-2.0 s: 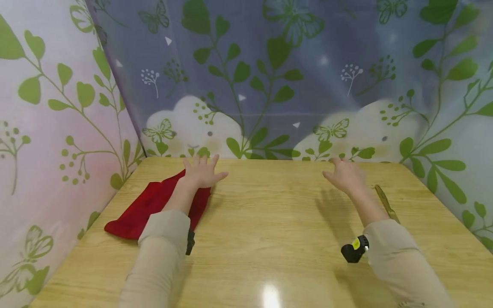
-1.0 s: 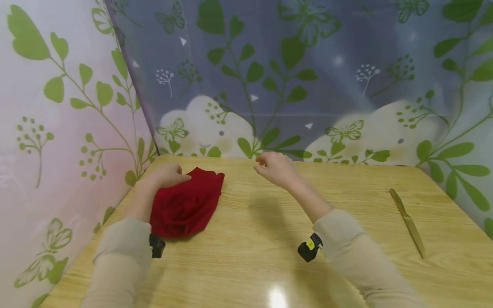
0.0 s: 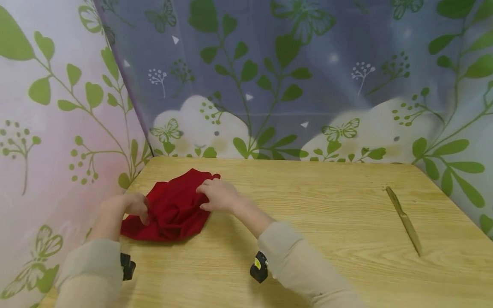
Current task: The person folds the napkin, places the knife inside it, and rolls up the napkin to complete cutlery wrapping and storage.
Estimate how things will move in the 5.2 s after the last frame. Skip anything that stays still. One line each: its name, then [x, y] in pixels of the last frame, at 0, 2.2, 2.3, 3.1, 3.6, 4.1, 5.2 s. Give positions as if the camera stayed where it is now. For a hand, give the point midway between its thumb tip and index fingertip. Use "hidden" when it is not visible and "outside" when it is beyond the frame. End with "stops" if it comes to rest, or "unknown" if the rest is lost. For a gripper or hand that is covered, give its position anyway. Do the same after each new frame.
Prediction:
red cloth napkin: [173, 208] [179, 198] [184, 193] [242, 173] [271, 171] [296, 174] [270, 200]
left hand: [153, 216] [147, 195] [146, 187] [169, 149] [200, 152] [220, 169] [218, 193]
right hand: [202, 198] [223, 173] [226, 167] [267, 133] [297, 129] [315, 133] [314, 206]

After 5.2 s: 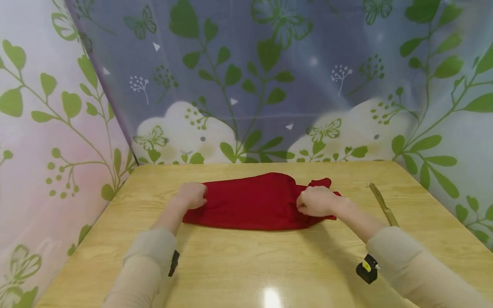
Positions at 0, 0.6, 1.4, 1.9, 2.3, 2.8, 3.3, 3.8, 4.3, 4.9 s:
red cloth napkin: [254, 203] [258, 202] [261, 205] [263, 199] [263, 183] [259, 198] [250, 202] stops
left hand: [206, 198] [204, 194] [205, 194] [201, 184] [189, 169] [181, 192] unknown
right hand: [301, 206] [308, 187] [318, 186] [322, 173] [326, 151] [319, 165] [318, 202] [315, 194] [321, 197] [318, 200]

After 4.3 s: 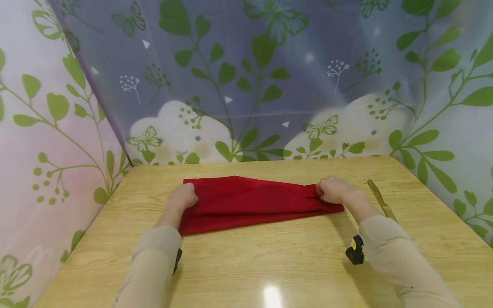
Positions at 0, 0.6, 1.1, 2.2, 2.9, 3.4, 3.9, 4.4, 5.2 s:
red cloth napkin: [250, 203] [250, 203] [247, 201] [255, 182] [259, 174] [256, 185] [257, 182] [255, 183] [257, 189]
left hand: [196, 196] [196, 193] [188, 185] [182, 160] [181, 149] [180, 163] [187, 162] [189, 152] [205, 187]
right hand: [319, 195] [315, 198] [317, 200] [336, 149] [341, 130] [330, 149] [328, 146] [326, 140] [304, 175]

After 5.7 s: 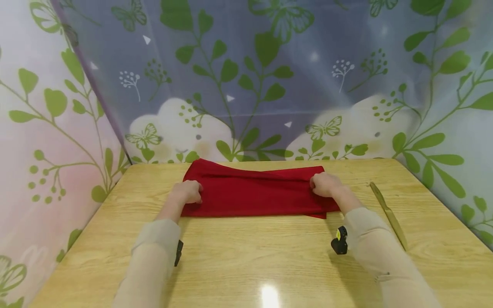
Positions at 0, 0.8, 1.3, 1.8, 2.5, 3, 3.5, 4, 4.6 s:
left hand: [204, 193] [195, 192] [193, 193] [194, 195] [200, 194] [195, 199] [175, 217] [179, 195] [172, 174]
right hand: [310, 187] [313, 181] [311, 168] unknown

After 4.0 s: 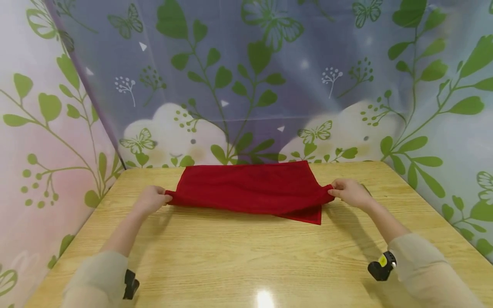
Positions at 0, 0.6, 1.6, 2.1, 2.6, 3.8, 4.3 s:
red cloth napkin: [250, 190] [252, 190] [249, 195] [249, 194] [250, 196] [249, 199] [250, 204]
left hand: [174, 198] [168, 177] [202, 220] [211, 218] [209, 202] [181, 213] [169, 222]
right hand: [327, 191] [325, 170] [296, 222] [296, 223] [301, 209] [308, 204] [314, 223]

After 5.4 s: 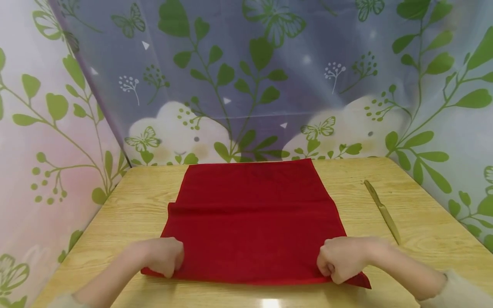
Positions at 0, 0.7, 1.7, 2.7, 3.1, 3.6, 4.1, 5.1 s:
red cloth napkin: [253, 224] [254, 229] [256, 233] [277, 232] stops
left hand: [172, 261] [171, 269] [199, 248] [223, 242] [222, 245] [223, 251] [217, 216] [212, 210]
right hand: [333, 269] [331, 281] [311, 230] [333, 227] [334, 226] [331, 224] [326, 211] [324, 204]

